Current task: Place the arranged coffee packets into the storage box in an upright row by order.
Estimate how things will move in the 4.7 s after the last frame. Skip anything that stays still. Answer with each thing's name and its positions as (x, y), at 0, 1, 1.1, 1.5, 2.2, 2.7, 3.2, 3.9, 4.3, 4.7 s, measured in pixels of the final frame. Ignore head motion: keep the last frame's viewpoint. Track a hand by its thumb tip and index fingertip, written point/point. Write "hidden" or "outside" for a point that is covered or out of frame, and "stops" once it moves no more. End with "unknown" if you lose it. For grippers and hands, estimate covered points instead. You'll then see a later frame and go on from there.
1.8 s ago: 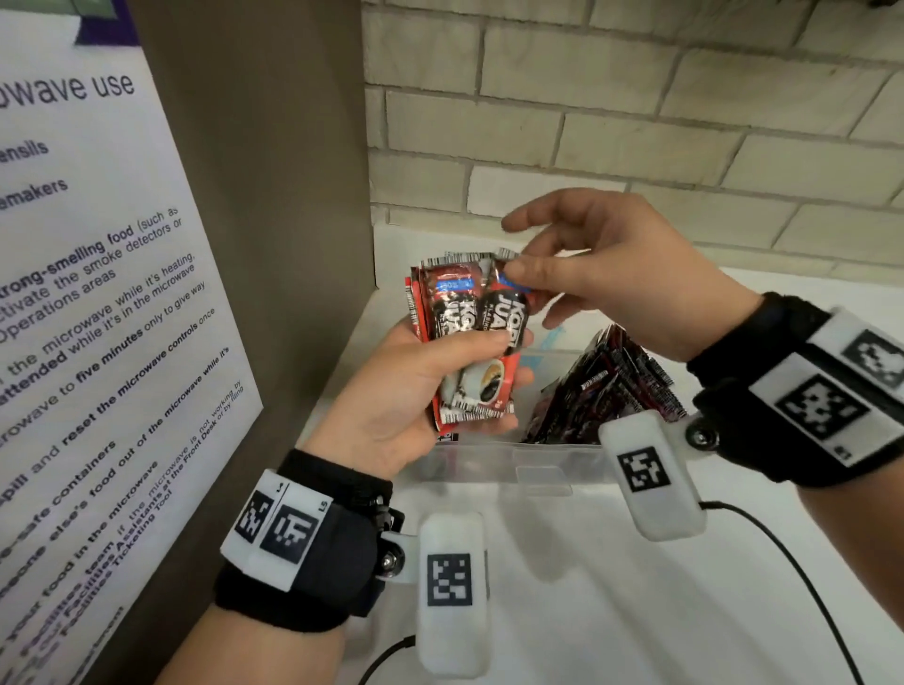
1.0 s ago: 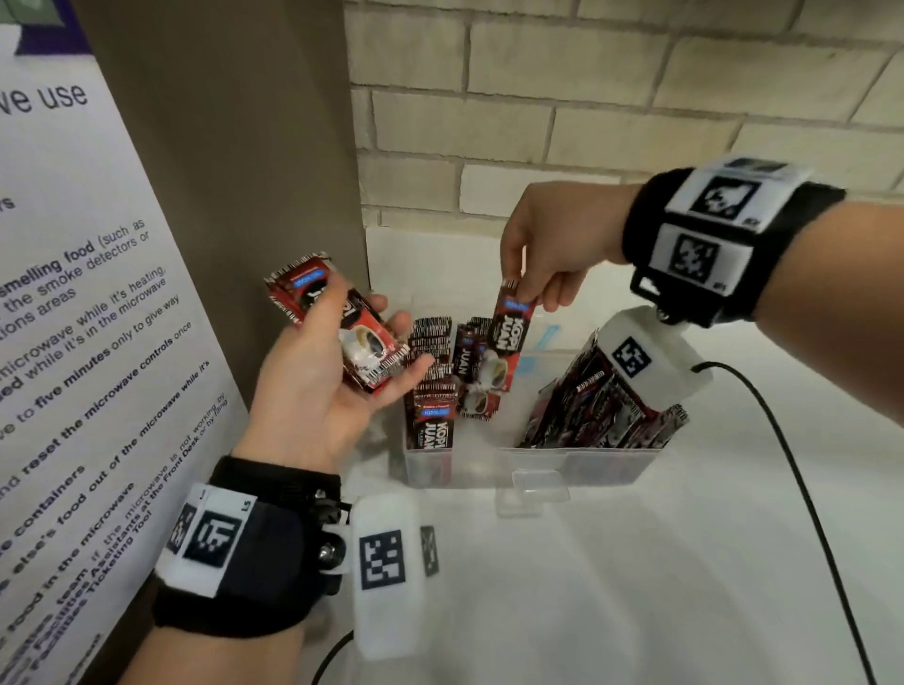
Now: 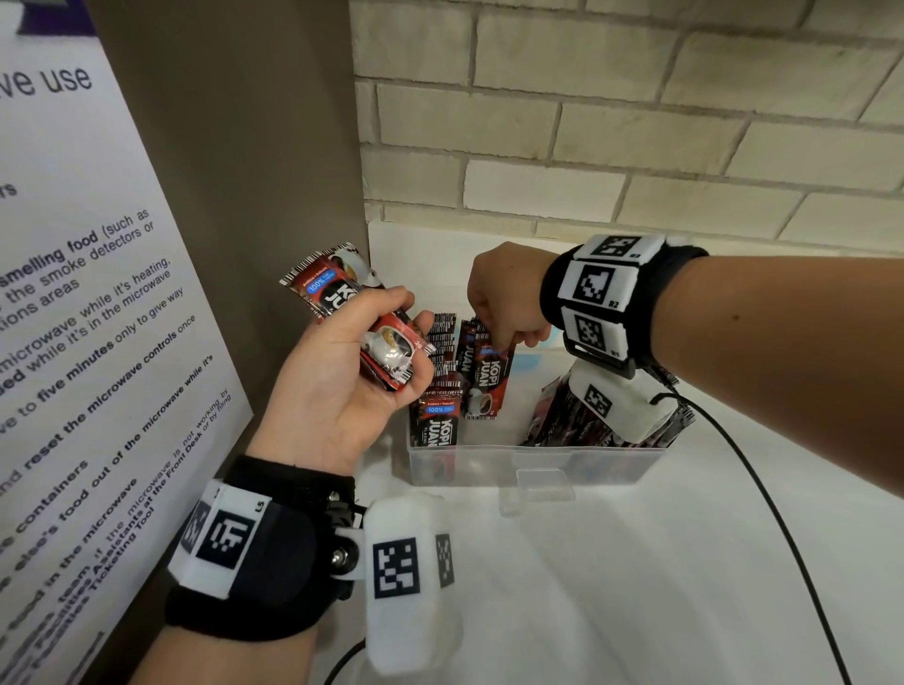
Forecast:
bunch of red and black coffee packets: (353, 314) (417, 329) (401, 328) (368, 313) (371, 311) (376, 319) (384, 314) (395, 309) (417, 325) (365, 319)
red and black coffee packet: hidden (484, 299) (483, 292) (517, 370) (492, 380) stops
red and black coffee packet: hidden hidden hidden hidden hidden (432, 300) (466, 267) (461, 269) (492, 308) (518, 345)
left hand: (411, 292)/(408, 295) (483, 346)/(462, 296) (456, 319)/(445, 299) (395, 293)/(400, 289) (398, 290)/(403, 289) (432, 315)/(424, 301) (452, 317)/(438, 299) (464, 309)/(450, 288) (487, 352)/(461, 315) (388, 297)/(397, 290)
right hand: (493, 338)/(492, 322) (482, 259)/(476, 256) (502, 241)/(495, 247) (518, 321)/(511, 318) (491, 332)/(493, 326) (441, 222)/(456, 238) (499, 227)/(499, 212) (485, 328)/(480, 311) (454, 256)/(452, 235) (509, 298)/(509, 298)

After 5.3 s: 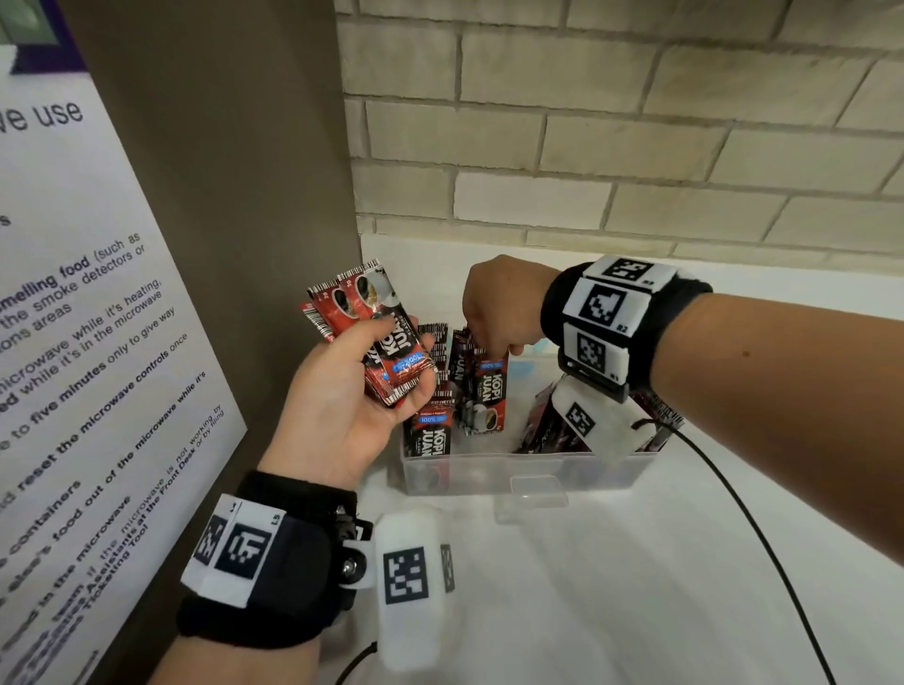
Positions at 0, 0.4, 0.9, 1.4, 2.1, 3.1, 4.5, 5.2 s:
bunch of red and black coffee packets: (371, 332) (383, 335) (380, 333) (383, 331) (411, 342) (337, 319) (408, 338) (387, 321)
red and black coffee packet: hidden hidden (422, 317) (465, 281) (484, 348) (477, 401) (484, 417) hidden
red and black coffee packet: hidden hidden hidden hidden hidden hidden (459, 327) (466, 380)
left hand: (401, 316)/(404, 309) (412, 320)/(416, 314) (430, 331)/(427, 318) (448, 328)/(445, 318) (480, 350)/(454, 325) (393, 296)/(373, 293) (469, 343)/(466, 320) (455, 337)/(430, 312)
right hand: (495, 342)/(494, 340) (489, 341)/(494, 336) (459, 265)/(470, 271) (509, 271)/(521, 250) (470, 398)/(491, 357) (511, 403)/(505, 406) (462, 313)/(467, 317) (497, 383)/(480, 387)

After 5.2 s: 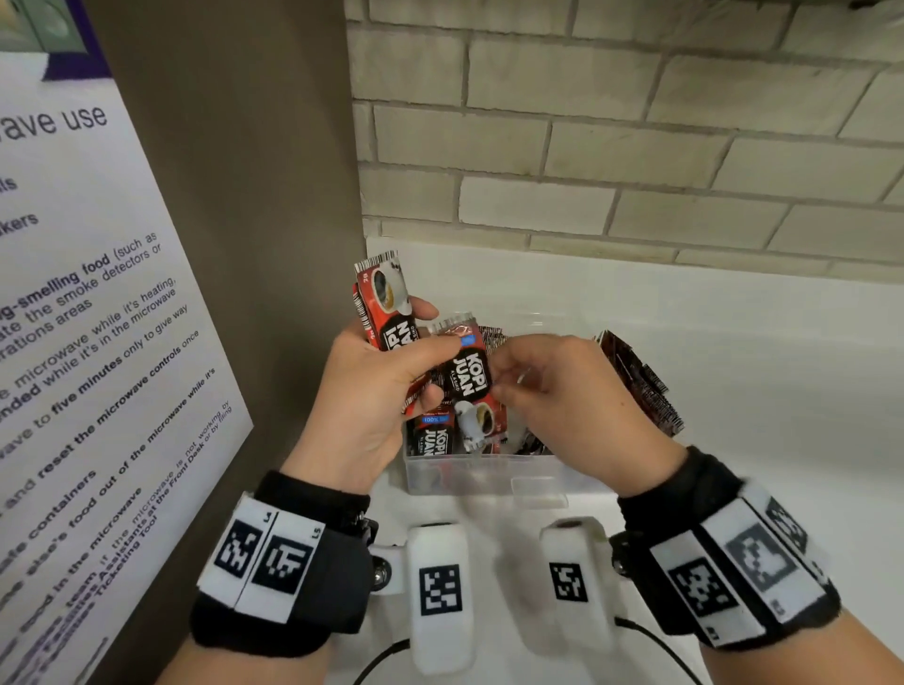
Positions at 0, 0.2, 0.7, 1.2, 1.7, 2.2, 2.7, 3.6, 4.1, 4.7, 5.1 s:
bunch of red and black coffee packets: (393, 322) (408, 328) (366, 322) (369, 322) (368, 322) (370, 323) (372, 324) (374, 325) (387, 329) (423, 332) (381, 319)
red and black coffee packet: (469, 381) (475, 384) (485, 395) (480, 411) (476, 418) (492, 414) (487, 404) (485, 399) (489, 401) (493, 423) (493, 423)
red and black coffee packet: hidden hidden hidden hidden hidden hidden hidden hidden hidden (496, 345) (473, 392)
left hand: (459, 338)/(435, 314) (471, 340)/(449, 319) (424, 308)/(406, 301) (426, 312)/(412, 307) (426, 312)/(411, 306) (429, 310)/(413, 305) (432, 312)/(417, 305) (432, 307)/(420, 303) (406, 306)/(433, 291) (493, 387)/(493, 341) (470, 334)/(446, 303)
right hand: (499, 385)/(483, 388) (475, 400)/(477, 393) (499, 407)/(482, 390) (511, 415)/(495, 403) (494, 425)/(505, 410) (516, 423)/(521, 418) (502, 408)/(505, 390) (483, 421)/(496, 399) (495, 404)/(514, 373) (521, 316)/(529, 312) (467, 463)/(457, 406)

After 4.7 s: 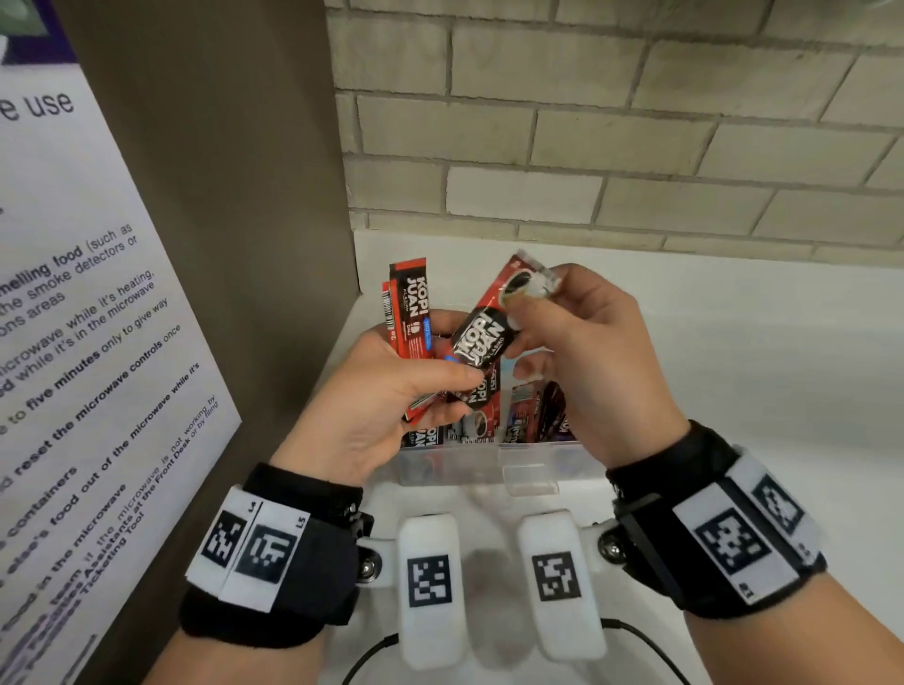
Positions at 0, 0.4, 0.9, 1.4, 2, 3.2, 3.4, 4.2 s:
bunch of red and black coffee packets: (410, 322) (366, 309) (350, 318) (341, 317) (349, 324) hidden hidden hidden
red and black coffee packet: (483, 333) (461, 381) (506, 315) (474, 402) (475, 396) (474, 399) (474, 399) hidden
red and black coffee packet: hidden hidden hidden hidden hidden (471, 333) (476, 336) (486, 365)
red and black coffee packet: hidden hidden hidden hidden hidden (348, 317) (350, 314) (361, 331)
left hand: (482, 375)/(480, 329) (457, 322)/(432, 292) (404, 287)/(400, 288) (379, 296)/(376, 286) (389, 321)/(385, 295) (426, 302)/(422, 284) (430, 311)/(425, 282) (376, 298)/(392, 308)
right hand: (507, 304)/(516, 299) (456, 451)/(446, 395) (499, 339)/(503, 323) (499, 407)/(496, 404) (501, 397)/(497, 394) (485, 372)/(493, 342) (494, 368)/(509, 328) (482, 384)/(478, 362)

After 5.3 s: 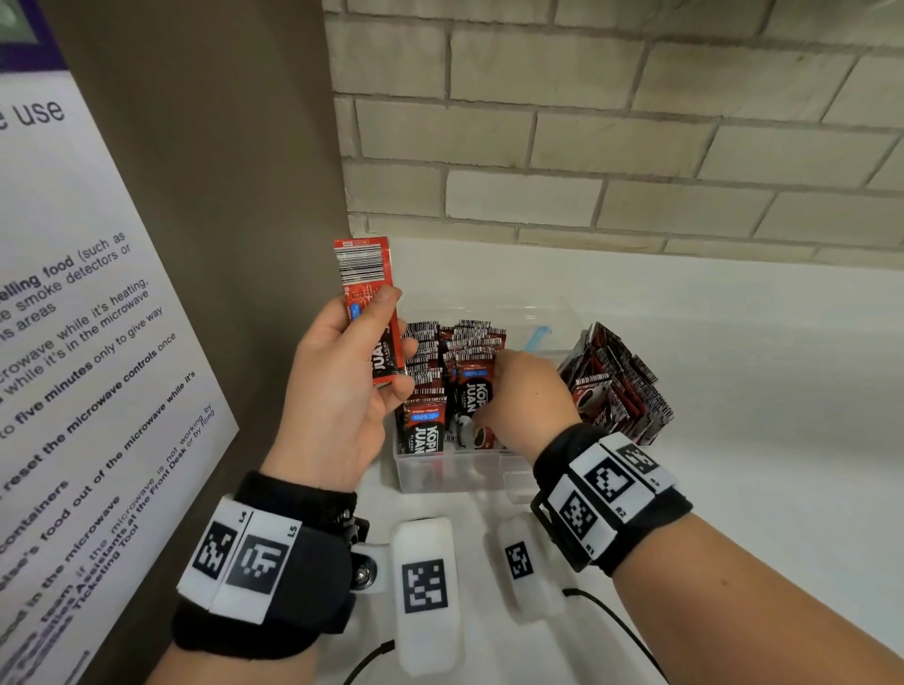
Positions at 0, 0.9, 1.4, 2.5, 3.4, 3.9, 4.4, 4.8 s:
red and black coffee packet: (370, 311) (441, 382) (456, 397) hidden hidden hidden hidden hidden
left hand: (395, 286)/(402, 289) (414, 353)/(459, 316) (449, 334)/(436, 288) (501, 351)/(487, 352) (481, 304)/(449, 336) (487, 306)/(472, 341) (497, 300)/(472, 336) (493, 302)/(469, 338)
right hand: (490, 404)/(485, 386) (451, 387)/(457, 356) (441, 407)/(451, 396) (478, 389)/(479, 384) (476, 406)/(481, 396) (485, 402)/(498, 376) stops

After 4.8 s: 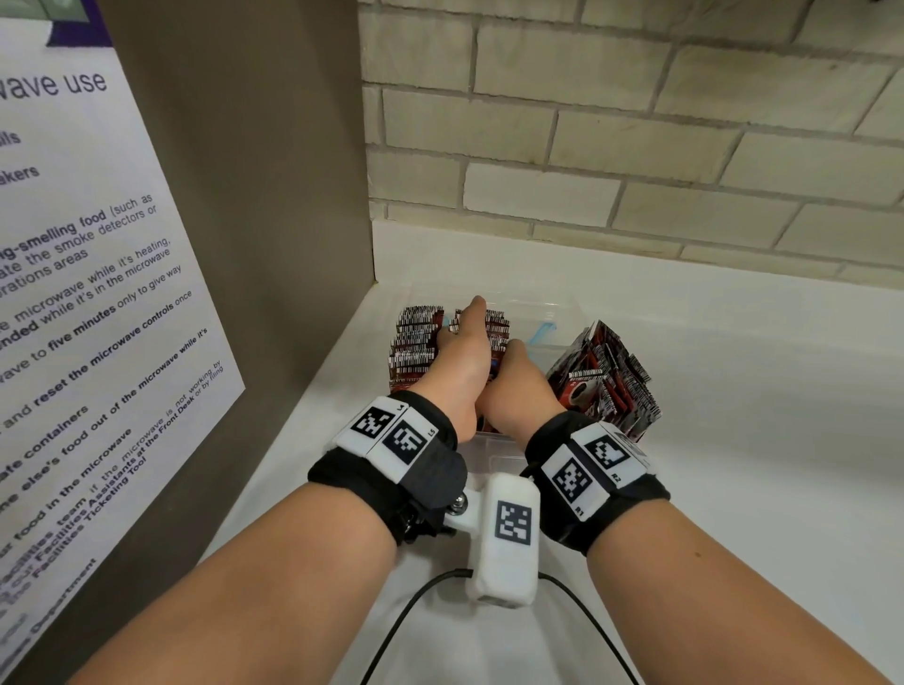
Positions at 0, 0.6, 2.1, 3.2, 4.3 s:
left hand: (493, 291)/(473, 326) (474, 290)/(477, 332) (474, 291)/(479, 325) (470, 284)/(478, 308) (476, 317)/(489, 303)
right hand: (481, 387)/(494, 361) (476, 378)/(484, 365) (473, 381)/(486, 362) (475, 381)/(485, 365) (550, 424)/(523, 425)

